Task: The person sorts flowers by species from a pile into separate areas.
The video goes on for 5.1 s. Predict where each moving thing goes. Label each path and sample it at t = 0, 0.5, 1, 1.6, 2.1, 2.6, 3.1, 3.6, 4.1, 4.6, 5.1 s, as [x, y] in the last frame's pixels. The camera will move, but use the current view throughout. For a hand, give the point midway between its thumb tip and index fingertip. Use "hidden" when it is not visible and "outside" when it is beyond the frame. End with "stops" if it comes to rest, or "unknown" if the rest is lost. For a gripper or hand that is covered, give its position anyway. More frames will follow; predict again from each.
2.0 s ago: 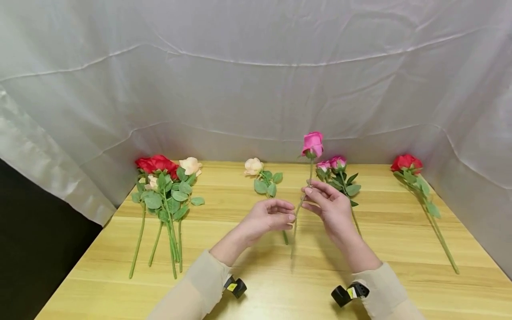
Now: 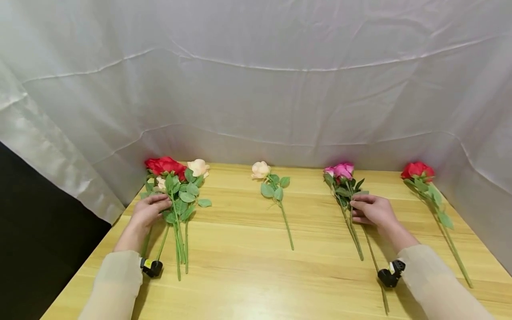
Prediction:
large red rose: [174, 212] [176, 211] [175, 208] [175, 203] [188, 189] [230, 180] [269, 188] [282, 196] [285, 196] [297, 196] [329, 192]
left hand: [172, 198] [174, 198] [175, 196] [175, 189] [188, 180] [228, 176] [266, 180] [281, 187] [284, 188] [280, 187] [251, 186]
right hand: [352, 200] [351, 201] [353, 200] [361, 195] [361, 186] [326, 190] [297, 200] [288, 212] [291, 213] [301, 212] [330, 210]

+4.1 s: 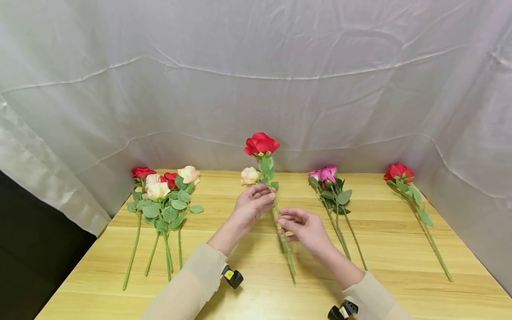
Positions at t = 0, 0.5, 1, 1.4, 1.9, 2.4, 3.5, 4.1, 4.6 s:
large red rose: [274, 199] [284, 198] [317, 195] [341, 198] [377, 197] [402, 205] [395, 215] [392, 215] [390, 213]
left hand: [273, 191] [269, 191] [241, 191] [214, 194] [187, 198] [165, 206] [164, 227] [155, 225] [136, 231]
right hand: [280, 216] [290, 215] [317, 212] [343, 212] [379, 211] [403, 215] [404, 223] stops

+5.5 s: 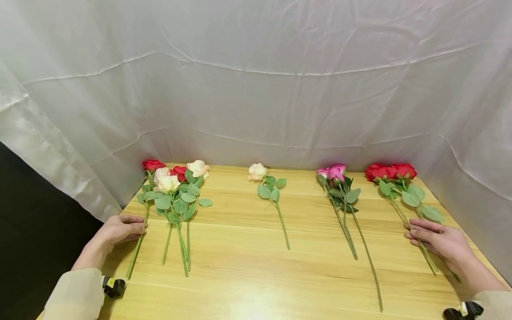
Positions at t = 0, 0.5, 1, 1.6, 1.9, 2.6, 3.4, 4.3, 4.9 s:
long-stemmed red rose: [147, 214] [148, 213] [153, 206] [171, 192] [194, 184] [278, 177] [317, 182] [345, 169] [395, 178]
left hand: [146, 224] [147, 223] [154, 217] [174, 206] [198, 201] [280, 203] [317, 218] [300, 198] [236, 181]
right hand: [410, 226] [413, 224] [416, 221] [417, 205] [403, 197] [336, 186] [319, 188] [346, 176] [396, 178]

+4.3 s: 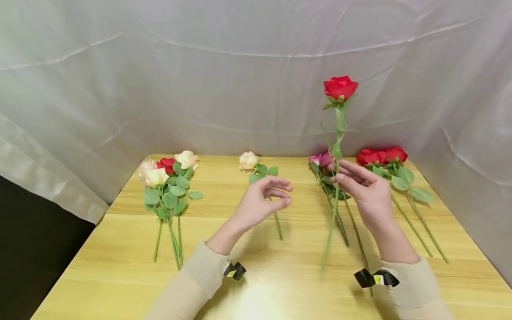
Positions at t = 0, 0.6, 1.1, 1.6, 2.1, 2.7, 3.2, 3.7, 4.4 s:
long-stemmed red rose: [338, 164] [385, 171] [406, 180] [406, 194] [404, 202] [404, 203] [404, 203] [407, 205] [407, 207]
left hand: [292, 193] [226, 176] [181, 179] [165, 194] [161, 207] [162, 212] [170, 205] [169, 206] [164, 206]
right hand: [339, 169] [389, 169] [407, 177] [410, 192] [407, 199] [405, 200] [406, 201] [408, 201] [413, 199]

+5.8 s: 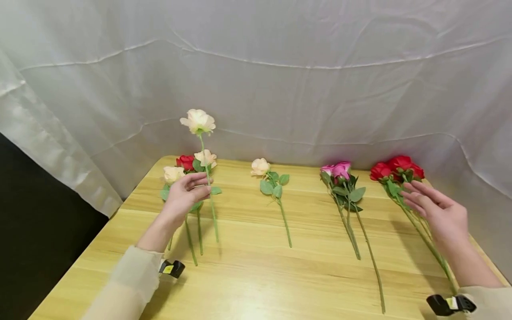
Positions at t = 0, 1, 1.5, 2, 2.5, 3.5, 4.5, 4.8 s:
cream rose with bare stem: [207, 174] [294, 172] [295, 176] [298, 177] [301, 191] [294, 209] stops
left hand: [210, 181] [296, 182] [298, 186] [286, 184] [234, 187] [178, 194] [185, 197] [187, 207]
right hand: [412, 187] [302, 206] [296, 214] [300, 211] [309, 219] [302, 231] stops

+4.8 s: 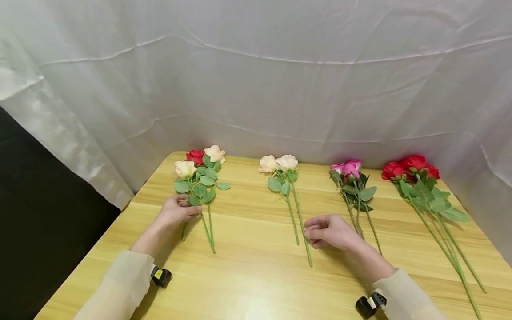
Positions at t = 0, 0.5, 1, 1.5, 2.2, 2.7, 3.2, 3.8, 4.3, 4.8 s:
cream rose with leaves: [198, 202] [203, 201] [211, 198] [210, 195] [208, 193] [205, 189] [221, 171] [278, 173] [281, 175] [286, 174]
left hand: [195, 202] [201, 205] [215, 204] [213, 200] [211, 198] [205, 191] [227, 180] [280, 183] [285, 187] [273, 176]
right hand: [306, 229] [306, 229] [306, 228] [307, 228] [309, 225] [327, 197] [314, 188] [285, 211] [286, 215] [291, 211]

